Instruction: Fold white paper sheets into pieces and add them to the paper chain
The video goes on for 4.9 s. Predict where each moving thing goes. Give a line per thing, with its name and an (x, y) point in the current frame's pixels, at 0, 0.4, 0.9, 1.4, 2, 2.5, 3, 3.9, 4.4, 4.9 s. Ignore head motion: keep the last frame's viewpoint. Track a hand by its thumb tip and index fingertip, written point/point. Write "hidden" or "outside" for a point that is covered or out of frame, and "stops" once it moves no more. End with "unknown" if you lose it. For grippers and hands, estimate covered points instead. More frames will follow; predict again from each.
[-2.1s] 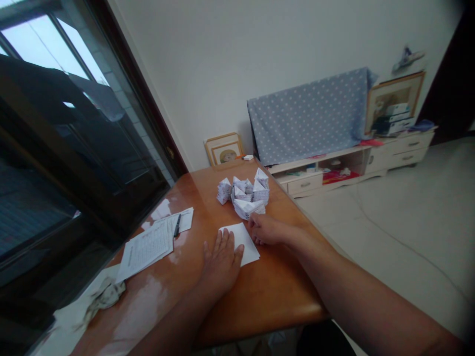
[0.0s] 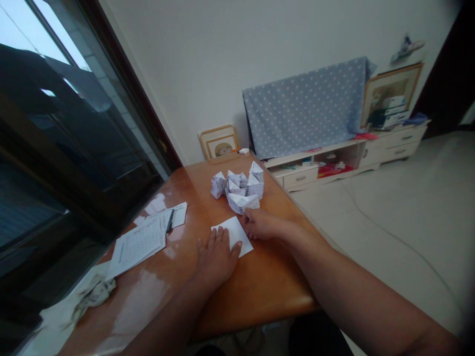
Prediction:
folded white paper sheet: (235, 236) (235, 236) (234, 238) (233, 241) (230, 242) (223, 242) (223, 240) (218, 244) (222, 242) (220, 240)
right hand: (248, 229)/(244, 227) (248, 229)/(245, 227) (242, 228)/(237, 226) (243, 239)/(238, 232) (243, 240)/(237, 238) (225, 267)/(217, 268) (225, 279)/(222, 276) (224, 282)/(212, 271) (228, 276)/(221, 273) (225, 274)/(220, 264)

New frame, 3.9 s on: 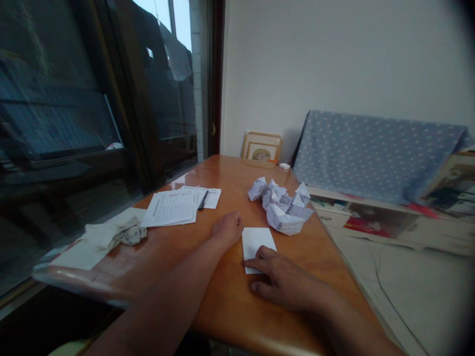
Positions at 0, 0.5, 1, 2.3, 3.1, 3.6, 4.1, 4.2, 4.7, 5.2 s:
left hand: (241, 224)/(240, 224) (243, 221)/(241, 226) (247, 225)/(244, 224) (242, 261)/(251, 259) (249, 244)/(251, 239) (238, 236)/(240, 238) (246, 247)/(252, 243) (246, 247)/(250, 242) (244, 248)/(248, 239) (244, 249)/(254, 247)
right hand: (258, 290)/(245, 271) (264, 286)/(255, 278) (260, 283)/(255, 268) (272, 276)/(263, 268) (271, 251)/(273, 245) (271, 249)/(272, 240) stops

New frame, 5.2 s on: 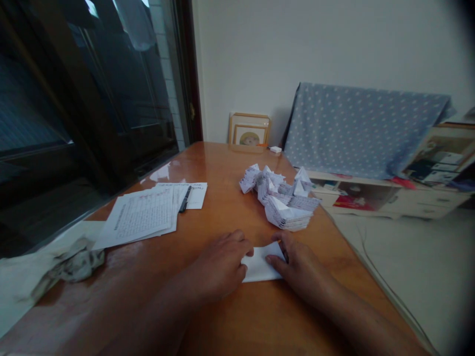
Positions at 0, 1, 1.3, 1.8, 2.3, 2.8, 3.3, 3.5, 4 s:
left hand: (242, 265)/(254, 260) (243, 265)/(253, 260) (250, 264)/(255, 258) (251, 275)/(253, 257) (249, 278)/(252, 256) (249, 278)/(250, 256) (244, 273)/(250, 255) stops
right hand: (273, 258)/(271, 242) (277, 265)/(272, 266) (277, 265)/(273, 266) (279, 267)/(273, 265) (274, 273)/(271, 269) (273, 310)/(268, 291) (275, 300)/(279, 299) (254, 307)/(255, 304) (243, 316)/(241, 302)

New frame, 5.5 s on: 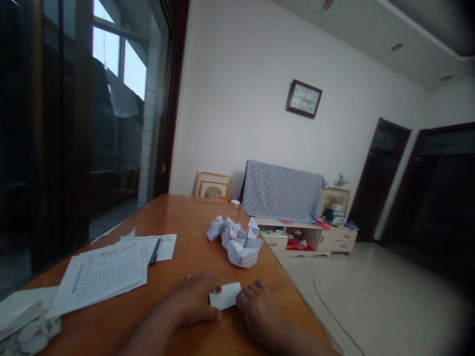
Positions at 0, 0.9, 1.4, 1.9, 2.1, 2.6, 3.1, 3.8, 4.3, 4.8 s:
folded white paper sheet: (226, 296) (235, 316) (236, 319) (235, 324) (232, 328) (246, 334) (247, 321) (234, 298) (237, 307) (237, 316)
left hand: (217, 320)/(220, 295) (231, 287)/(229, 293) (236, 289)/(230, 296) (236, 291)/(229, 298) (234, 296)/(230, 300) (232, 295)/(230, 303) (240, 294)/(238, 300) (228, 267)/(230, 285) (220, 287)/(221, 278) (232, 304)/(232, 296)
right hand: (243, 307)/(242, 309) (233, 291)/(240, 300) (253, 304)/(262, 316) (256, 300)/(258, 311) (231, 305)/(240, 314) (247, 308)/(257, 321) (249, 291)/(250, 306) (239, 305)/(237, 284) (253, 293)/(248, 281) (255, 300)/(251, 284)

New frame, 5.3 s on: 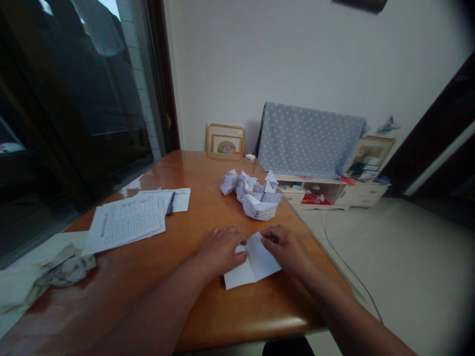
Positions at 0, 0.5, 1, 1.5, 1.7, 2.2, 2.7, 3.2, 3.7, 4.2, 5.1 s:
left hand: (247, 255)/(246, 246) (242, 255)/(246, 245) (238, 251)/(246, 244) (235, 247)/(244, 243) (238, 245)/(246, 244) (252, 250)/(245, 245) (250, 255)/(245, 246) (248, 259)/(245, 246) stops
right hand: (264, 240)/(261, 239) (264, 264)/(255, 262) (264, 265)/(258, 266) (261, 270)/(261, 273) (259, 270)/(261, 273) (262, 273)/(261, 272) (262, 264)/(254, 259) (262, 263)/(250, 255) (268, 267)/(258, 262) (265, 257)/(257, 253) (266, 252)/(263, 255)

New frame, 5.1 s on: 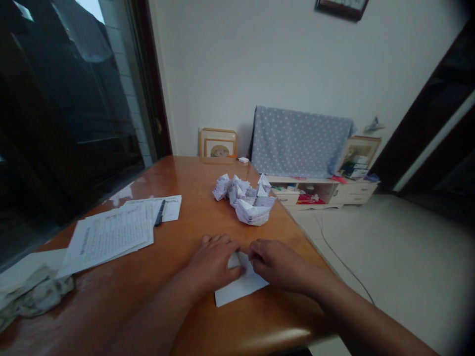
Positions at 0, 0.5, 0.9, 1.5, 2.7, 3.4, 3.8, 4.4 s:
folded white paper sheet: (243, 279) (240, 276) (241, 274) (237, 262) (245, 265) stops
left hand: (242, 270)/(239, 256) (231, 252)/(225, 240) (225, 250)/(226, 243) (230, 236)/(224, 230) (231, 266)/(243, 265) (236, 271)/(245, 273) (239, 272)/(247, 272) (236, 261)/(244, 266)
right hand: (259, 261)/(256, 264) (246, 267)/(241, 263) (249, 262)/(246, 259) (247, 259)/(240, 258) (255, 258)/(247, 255) (254, 257)/(245, 252) (248, 255)/(244, 256) (250, 255)/(244, 258)

